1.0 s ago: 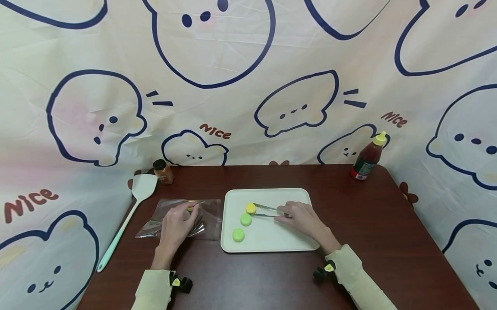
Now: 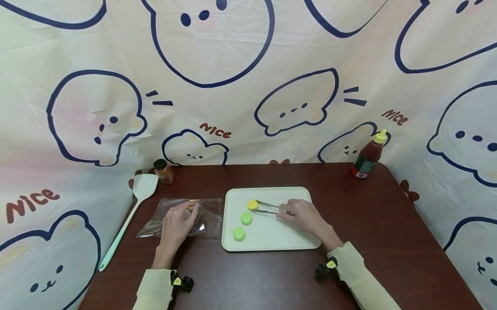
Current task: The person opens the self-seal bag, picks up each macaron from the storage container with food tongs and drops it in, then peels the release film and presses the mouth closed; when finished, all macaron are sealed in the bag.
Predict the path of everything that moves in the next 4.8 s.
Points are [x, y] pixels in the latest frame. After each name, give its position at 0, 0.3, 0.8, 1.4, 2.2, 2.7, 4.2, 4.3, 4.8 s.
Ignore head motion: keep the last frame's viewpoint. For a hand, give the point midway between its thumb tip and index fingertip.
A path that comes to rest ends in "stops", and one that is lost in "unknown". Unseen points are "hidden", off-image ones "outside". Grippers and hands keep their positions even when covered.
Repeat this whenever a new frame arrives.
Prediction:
metal food tongs: [272, 208] [274, 206] [273, 205] [263, 209] [224, 209] [219, 203] [220, 206] [221, 206] [233, 209]
yellow macaron: [252, 205] [255, 201] [253, 200] [241, 203] [203, 210] [200, 204] [201, 211] stops
right hand: [273, 213] [276, 209] [274, 207] [263, 212] [227, 213] [217, 206] [220, 212] [222, 212] [236, 215]

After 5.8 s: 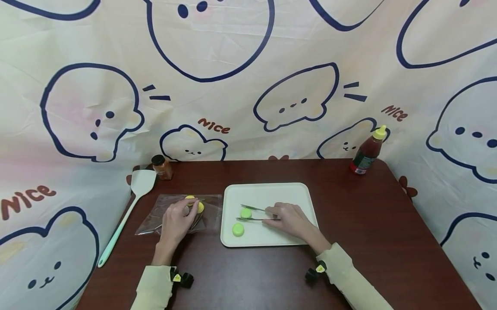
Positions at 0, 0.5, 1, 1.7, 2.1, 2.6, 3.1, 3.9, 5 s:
metal food tongs: [260, 214] [262, 216] [262, 216] [264, 217] [264, 216] [259, 213] [237, 212] [218, 208] [209, 204]
green macaron: [246, 214] [246, 214] [245, 214] [246, 213] [245, 213] [240, 209] [217, 211] [199, 209] hidden
right hand: [260, 218] [260, 219] [262, 220] [268, 224] [269, 223] [262, 220] [240, 218] [220, 214] [209, 210]

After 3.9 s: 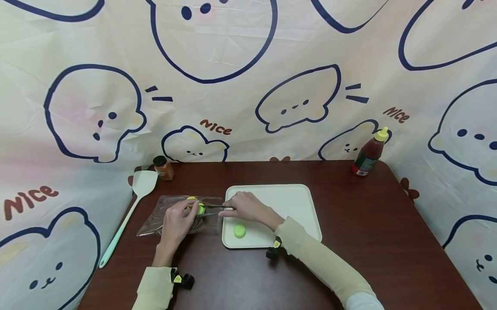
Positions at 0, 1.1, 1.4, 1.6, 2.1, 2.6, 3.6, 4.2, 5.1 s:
metal food tongs: [220, 209] [210, 205] [209, 207] [210, 207] [218, 214] [239, 223] [261, 233] [262, 233] [265, 221]
green macaron: [200, 210] hidden hidden [189, 208] stops
green macaron: [240, 231] [240, 231] [240, 231] [240, 231] [240, 231] [240, 231] [240, 230] [240, 230] [243, 217]
right hand: [222, 215] [211, 211] [206, 213] [207, 213] [225, 221] [244, 231] [264, 240] [266, 240] [263, 225]

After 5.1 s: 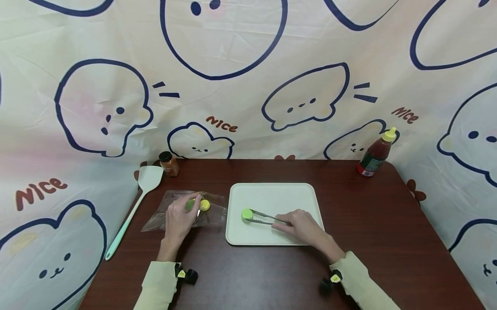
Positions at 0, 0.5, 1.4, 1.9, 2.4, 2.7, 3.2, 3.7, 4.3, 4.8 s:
metal food tongs: [269, 220] [252, 210] [231, 208] [223, 205] [215, 203] [214, 203] [217, 206] [223, 209] [264, 208] [313, 206]
green macaron: [247, 214] [231, 206] [209, 206] [203, 203] hidden hidden hidden hidden hidden hidden
right hand: [267, 223] [253, 214] [234, 214] [224, 211] [212, 206] [211, 205] [218, 213] [229, 215] [268, 218] [314, 217]

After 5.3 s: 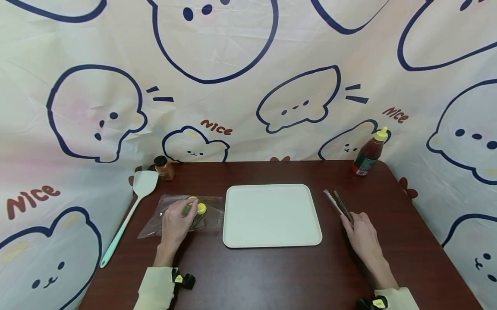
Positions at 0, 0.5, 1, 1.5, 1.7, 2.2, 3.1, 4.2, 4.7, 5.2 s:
metal food tongs: [340, 208] [341, 210] [340, 210] [337, 212] [344, 218] stops
clear self-seal bag: [186, 215] [186, 215] [187, 215] [187, 215] [186, 215] [186, 215] [186, 215] [186, 225] [192, 225] [192, 226]
yellow macaron: [201, 208] [201, 208] [201, 208] [201, 208] [201, 208] [201, 208] [201, 208] [203, 215] stops
green macaron: [186, 210] [186, 210] [186, 210] [186, 210] [186, 210] [186, 210] [186, 210] [184, 212] [187, 222] [189, 223]
left hand: [191, 202] [191, 202] [192, 202] [192, 202] [191, 202] [191, 202] [191, 202] [190, 206] [211, 204] [212, 206]
right hand: [339, 217] [342, 216] [339, 215] [328, 207] [305, 207] [239, 226] [207, 232] [207, 236] [211, 244] [203, 250]

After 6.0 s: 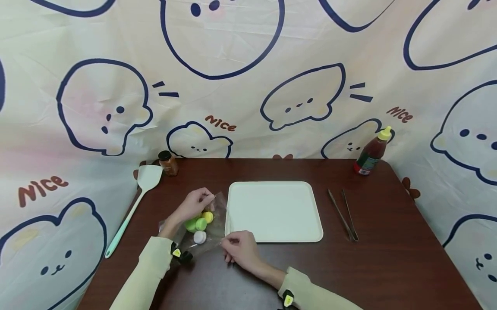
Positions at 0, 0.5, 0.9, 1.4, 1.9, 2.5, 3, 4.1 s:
clear self-seal bag: [198, 223] [223, 242] [248, 242] [266, 235] [268, 233] stops
yellow macaron: [207, 217] [222, 230] [242, 236] [261, 239] [263, 239] [264, 246] stops
green macaron: [191, 226] [216, 248] [242, 253] [263, 250] [264, 250] [259, 257] stops
green macaron: [201, 224] [226, 240] [252, 243] [273, 243] [275, 244] [270, 254] stops
left hand: [208, 200] [207, 206] [219, 210] [233, 215] [238, 219] [235, 214] [235, 205] [239, 204]
right hand: [216, 245] [255, 231] [273, 220] [292, 217] [298, 220] [295, 219] [295, 215] [303, 194]

